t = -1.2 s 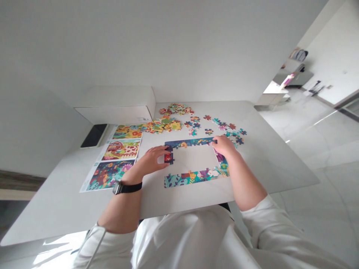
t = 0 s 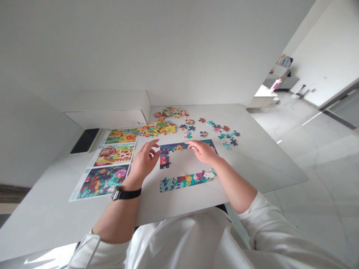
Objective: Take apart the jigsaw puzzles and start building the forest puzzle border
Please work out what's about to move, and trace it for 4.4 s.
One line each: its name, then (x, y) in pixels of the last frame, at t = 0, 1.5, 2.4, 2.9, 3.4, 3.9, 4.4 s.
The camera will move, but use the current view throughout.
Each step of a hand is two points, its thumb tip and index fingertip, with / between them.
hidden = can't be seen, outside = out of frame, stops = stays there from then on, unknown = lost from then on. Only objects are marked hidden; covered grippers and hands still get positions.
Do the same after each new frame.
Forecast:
right hand: (193, 148)/(184, 145) (192, 126)/(189, 124) (214, 127)/(214, 123) unknown

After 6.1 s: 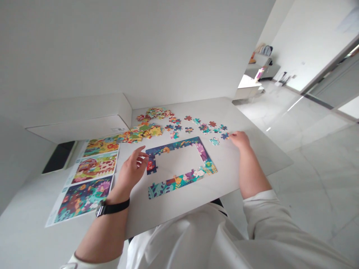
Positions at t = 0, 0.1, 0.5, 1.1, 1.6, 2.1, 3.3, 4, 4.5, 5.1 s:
left hand: (147, 158)/(145, 148) (147, 158)/(145, 148) (147, 158)/(142, 146) (148, 160)/(148, 150) (151, 160)/(153, 156) (155, 156)/(156, 149) (169, 141)/(166, 137) (175, 134)/(171, 131) (175, 127)/(172, 119) (180, 126)/(175, 123)
right hand: (229, 135)/(230, 137) (229, 134)/(231, 137) (229, 133)/(228, 131) (214, 128)/(214, 125) (204, 131)/(204, 130) (200, 134)/(198, 130) stops

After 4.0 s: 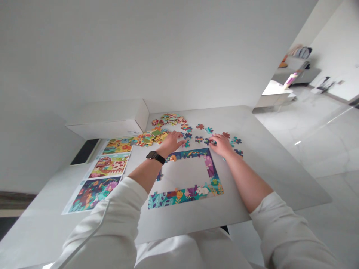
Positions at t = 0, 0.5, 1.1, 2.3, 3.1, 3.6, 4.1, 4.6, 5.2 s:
red and teal puzzle edge piece: (185, 127) (185, 127) (191, 130) (149, 167) (151, 187) (149, 195) stops
left hand: (185, 141)/(182, 138) (186, 134)/(185, 126) (191, 134)/(187, 130) (154, 165)/(151, 160) (158, 181)/(158, 174) (155, 187)/(154, 184) (155, 187)/(154, 183) (156, 186)/(160, 177) (157, 185)/(160, 177)
right hand: (210, 144)/(208, 141) (210, 143)/(208, 140) (210, 142)/(208, 140) (216, 133)/(214, 130) (165, 181)/(162, 175) (165, 188)/(161, 183) (164, 189)/(160, 184) (165, 188)/(162, 183) (165, 187)/(163, 182)

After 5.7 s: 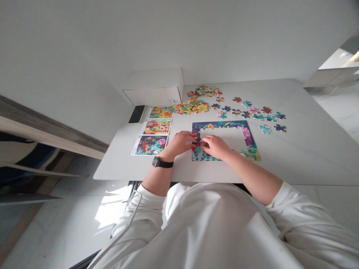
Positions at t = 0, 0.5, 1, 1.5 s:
left hand: (195, 146)/(197, 143) (201, 156)/(203, 139) (198, 156)/(201, 141) (198, 146)/(200, 133)
right hand: (202, 148)/(200, 145) (244, 140)/(241, 131) (249, 156)/(244, 145) (245, 143)/(241, 136)

